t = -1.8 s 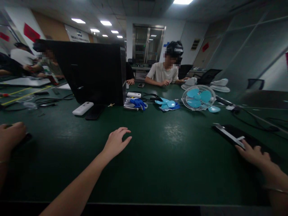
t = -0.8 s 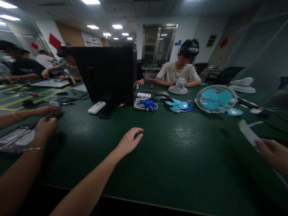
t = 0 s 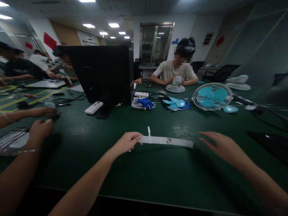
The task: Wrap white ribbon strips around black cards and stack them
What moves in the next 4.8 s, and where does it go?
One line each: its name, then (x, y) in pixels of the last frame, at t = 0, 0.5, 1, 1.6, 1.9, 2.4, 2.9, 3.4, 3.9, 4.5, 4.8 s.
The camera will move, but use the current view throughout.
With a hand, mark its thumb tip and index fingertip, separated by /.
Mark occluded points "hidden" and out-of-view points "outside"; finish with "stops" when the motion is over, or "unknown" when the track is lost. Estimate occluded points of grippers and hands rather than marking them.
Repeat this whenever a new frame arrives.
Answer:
white ribbon strip: (165, 141) (155, 126) (157, 118) (149, 121) (163, 134) (167, 141) (170, 145) stops
black card: (271, 145) hidden hidden (157, 138) (159, 137) stops
left hand: (141, 137)/(145, 137) (138, 131)/(140, 129) (134, 127)/(136, 123) (133, 126)/(135, 124) (141, 132)/(143, 133) (142, 138)/(143, 135) (140, 130)/(140, 128) (140, 134)/(140, 134) (146, 144)/(140, 140) (145, 148)/(145, 138) (146, 147)/(145, 138)

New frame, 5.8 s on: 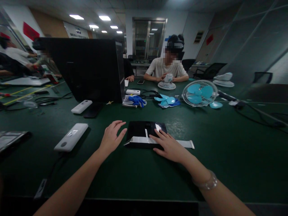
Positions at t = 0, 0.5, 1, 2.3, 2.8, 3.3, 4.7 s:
left hand: (125, 129)/(125, 123) (125, 129)/(126, 125) (127, 131)/(128, 131) (127, 132)/(127, 131) (127, 132)/(128, 131) (127, 132)/(128, 131) (131, 138)/(131, 139)

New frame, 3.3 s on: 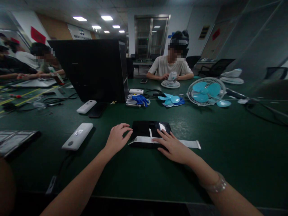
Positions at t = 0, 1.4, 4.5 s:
white ribbon strip: (164, 142) (165, 141) (206, 130)
black card: (152, 134) (153, 134) (283, 145)
left hand: (131, 132)/(132, 131) (135, 138)/(135, 139) (130, 129)/(133, 123)
right hand: (159, 149)/(153, 139) (159, 148)/(150, 137) (214, 137)/(211, 129)

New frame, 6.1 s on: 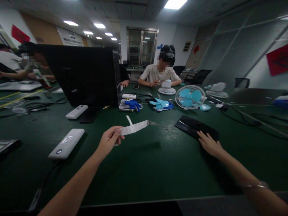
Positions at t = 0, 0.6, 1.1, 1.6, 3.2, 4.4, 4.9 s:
white ribbon strip: (145, 124) (147, 128) (150, 135) (153, 143) (155, 145) (215, 134) (226, 138)
black card: (197, 128) (144, 140) (145, 140) (145, 140) (143, 140) (215, 130) (227, 133)
left hand: (121, 131)/(124, 129) (123, 131)/(126, 132) (129, 135)/(131, 137) (131, 140)/(132, 143) (126, 136)/(125, 136) stops
right hand: (199, 137)/(197, 132) (156, 153)/(149, 142) (169, 141)/(169, 136) (155, 146)/(145, 142) (151, 155)/(145, 133) (213, 134)/(219, 128) unknown

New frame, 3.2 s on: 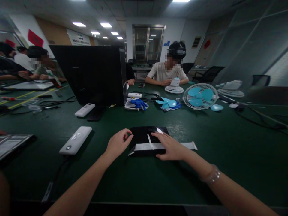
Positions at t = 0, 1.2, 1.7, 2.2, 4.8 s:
white ribbon strip: (162, 146) (228, 137) (242, 142) (257, 147) (150, 123)
black card: (150, 140) (229, 133) (243, 137) (259, 141) (212, 132)
right hand: (158, 156)/(152, 133) (226, 136)/(234, 131) unknown

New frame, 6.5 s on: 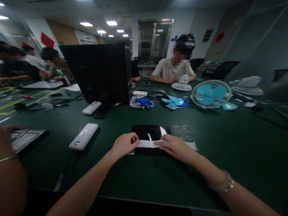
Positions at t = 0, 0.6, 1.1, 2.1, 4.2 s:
white ribbon strip: (161, 145) (164, 146) (162, 146) (169, 140) (233, 137)
black card: (152, 139) (152, 139) (152, 139) (161, 133) hidden
left hand: (139, 141)/(138, 141) (141, 142)/(138, 139) (137, 133)/(135, 134) (134, 131)/(132, 133) (137, 133)/(140, 133)
right hand: (162, 148)/(154, 142) (157, 153)/(151, 144) (157, 153)/(152, 138) (165, 146)/(162, 129) (228, 127)/(225, 133)

